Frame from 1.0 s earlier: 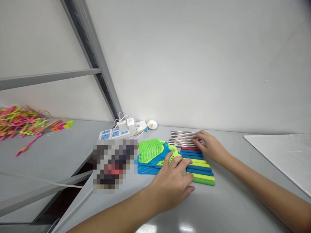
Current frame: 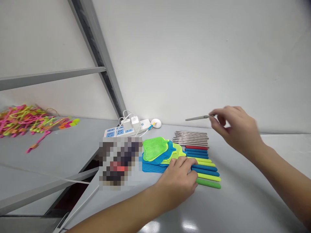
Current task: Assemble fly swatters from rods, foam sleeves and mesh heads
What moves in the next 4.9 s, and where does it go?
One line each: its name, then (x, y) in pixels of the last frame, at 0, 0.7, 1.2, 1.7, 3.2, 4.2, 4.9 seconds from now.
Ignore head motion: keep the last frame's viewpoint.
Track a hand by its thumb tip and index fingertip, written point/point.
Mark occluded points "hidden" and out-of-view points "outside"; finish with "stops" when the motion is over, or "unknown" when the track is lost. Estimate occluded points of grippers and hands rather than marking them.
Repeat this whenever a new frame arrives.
green foam sleeve: (206, 183) (195, 177) (189, 181) (186, 180) (178, 170) (186, 178) hidden
telescopic metal rod: (203, 117) (235, 166) (228, 163) (230, 165) (207, 171) (209, 179) (163, 138)
left hand: (195, 179)/(194, 178) (208, 186)/(194, 179) (211, 191)/(199, 188) (207, 185)/(196, 186) (165, 134)/(185, 152) (185, 152)/(194, 165) (165, 149)/(156, 151)
right hand: (212, 120)/(210, 118) (266, 151)/(264, 153) (256, 150)/(253, 151) (259, 155)/(256, 154) (221, 174)/(220, 178) (216, 179)/(211, 179) (217, 171)/(213, 153)

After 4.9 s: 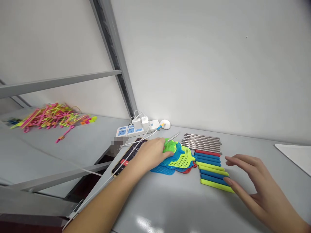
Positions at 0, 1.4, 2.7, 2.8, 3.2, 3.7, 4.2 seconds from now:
telescopic metal rod: (171, 139) (205, 162) (215, 184) (215, 184) (209, 182) (208, 170) (223, 192)
green mesh swatter head: (168, 147) (244, 161) (269, 175) (268, 176) (261, 175) (251, 147) (275, 171)
left hand: (173, 150)/(163, 151) (218, 190)/(206, 194) (208, 186)/(197, 198) (208, 186)/(197, 199) (205, 185)/(195, 196) (208, 175)/(204, 191) (223, 196)/(215, 212)
right hand: (230, 179)/(226, 159) (249, 162)/(238, 151) (260, 165)/(256, 162) (258, 165)/(256, 163) (252, 166)/(250, 164) (282, 161)/(237, 167) (230, 178)/(236, 200)

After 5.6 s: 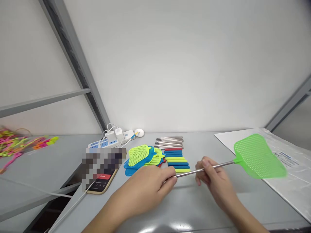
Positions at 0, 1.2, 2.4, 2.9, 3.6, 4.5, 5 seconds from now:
telescopic metal rod: (197, 171) outside outside (211, 223) (240, 232) outside outside
green mesh swatter head: (259, 157) outside outside outside hidden hidden hidden
left hand: (173, 176)/(168, 189) outside outside (117, 231)/(125, 228) outside outside outside
right hand: (204, 160)/(207, 175) (243, 198)/(251, 228) (240, 216)/(240, 232) (243, 211)/(231, 206) (235, 222)/(225, 219) outside outside

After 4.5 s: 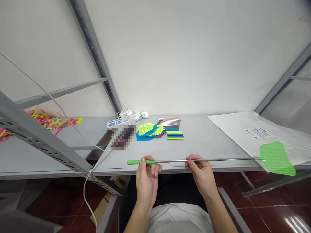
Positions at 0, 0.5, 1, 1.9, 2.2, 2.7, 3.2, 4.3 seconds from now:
green foam sleeve: (141, 162) (151, 164) (134, 161) (150, 164) (149, 163) (141, 155) (140, 150) (164, 148)
telescopic metal rod: (207, 160) (214, 171) (191, 159) (188, 165) (187, 164) (173, 146) (171, 142) (181, 137)
green mesh swatter head: (277, 159) (294, 181) (254, 156) (231, 162) (232, 163) (204, 134) (202, 128) (196, 124)
left hand: (144, 157)/(153, 160) (153, 160)/(162, 162) (135, 156)/(144, 159) (151, 160)/(160, 162) (150, 159)/(160, 161) (142, 151)/(149, 151) (141, 145)/(148, 147) (173, 141)/(177, 138)
right hand: (187, 161)/(185, 160) (178, 169)/(177, 165) (197, 158)/(196, 157) (178, 166)/(179, 165) (174, 167)/(175, 164) (197, 139)/(186, 137) (196, 133)/(194, 139) (180, 134)/(178, 138)

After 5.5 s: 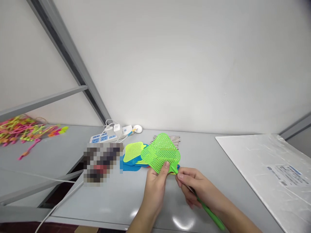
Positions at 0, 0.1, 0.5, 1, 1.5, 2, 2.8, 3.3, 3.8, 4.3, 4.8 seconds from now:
green foam sleeve: (211, 216) (213, 216) hidden hidden hidden hidden hidden hidden hidden (205, 185) (205, 185)
telescopic metal rod: (187, 185) (188, 186) (180, 175) (208, 176) (208, 164) hidden hidden hidden (201, 163) stops
green mesh swatter head: (161, 154) (162, 154) (163, 154) (198, 151) (199, 144) stops
yellow foam sleeve: (170, 173) (170, 173) (170, 173) (170, 173) (170, 173) (170, 173) (170, 173) (170, 174) (166, 180) (168, 181) (151, 182)
telescopic metal rod: hidden hidden hidden hidden hidden hidden (166, 133) (177, 141) (183, 173) (181, 175) (179, 178)
left hand: (168, 162)/(170, 160) (171, 162)/(172, 159) (170, 161)/(173, 162) (183, 177)/(186, 175) (164, 176)/(167, 174) (158, 179)/(161, 178) (159, 182)/(162, 177) (158, 180)/(163, 178) (161, 182)/(166, 181) (160, 186)/(163, 184) (150, 185)/(151, 180)
right hand: (178, 173)/(180, 186) (180, 174)/(181, 186) (178, 179)/(179, 182) (208, 184)/(208, 187) (209, 168)/(210, 172) (174, 141)/(176, 144) (157, 133)/(158, 132) (183, 143)/(184, 138) (191, 172)/(193, 167) (185, 175)/(187, 169) (182, 176)/(182, 171)

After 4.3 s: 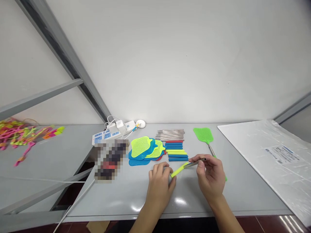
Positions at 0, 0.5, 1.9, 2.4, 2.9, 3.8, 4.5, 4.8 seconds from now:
yellow foam sleeve: (179, 170) (165, 173) (145, 174) (143, 173) (146, 174) (147, 176) (158, 171) (166, 172)
telescopic metal rod: (195, 163) (192, 166) (168, 170) (173, 169) (173, 169) (169, 170) (205, 161) (204, 161)
left hand: (173, 176)/(175, 174) (165, 176)/(166, 172) (154, 168)/(155, 171) (151, 168)/(152, 176) (153, 168)/(155, 175) (156, 170)/(156, 176) (159, 173)/(162, 165) (166, 176)/(170, 168)
right hand: (199, 163)/(201, 158) (195, 165)/(194, 160) (179, 172)/(174, 169) (186, 168)/(187, 168) (188, 166)/(191, 177) (179, 174)/(176, 171) (198, 159)/(195, 162) (196, 158)/(194, 161)

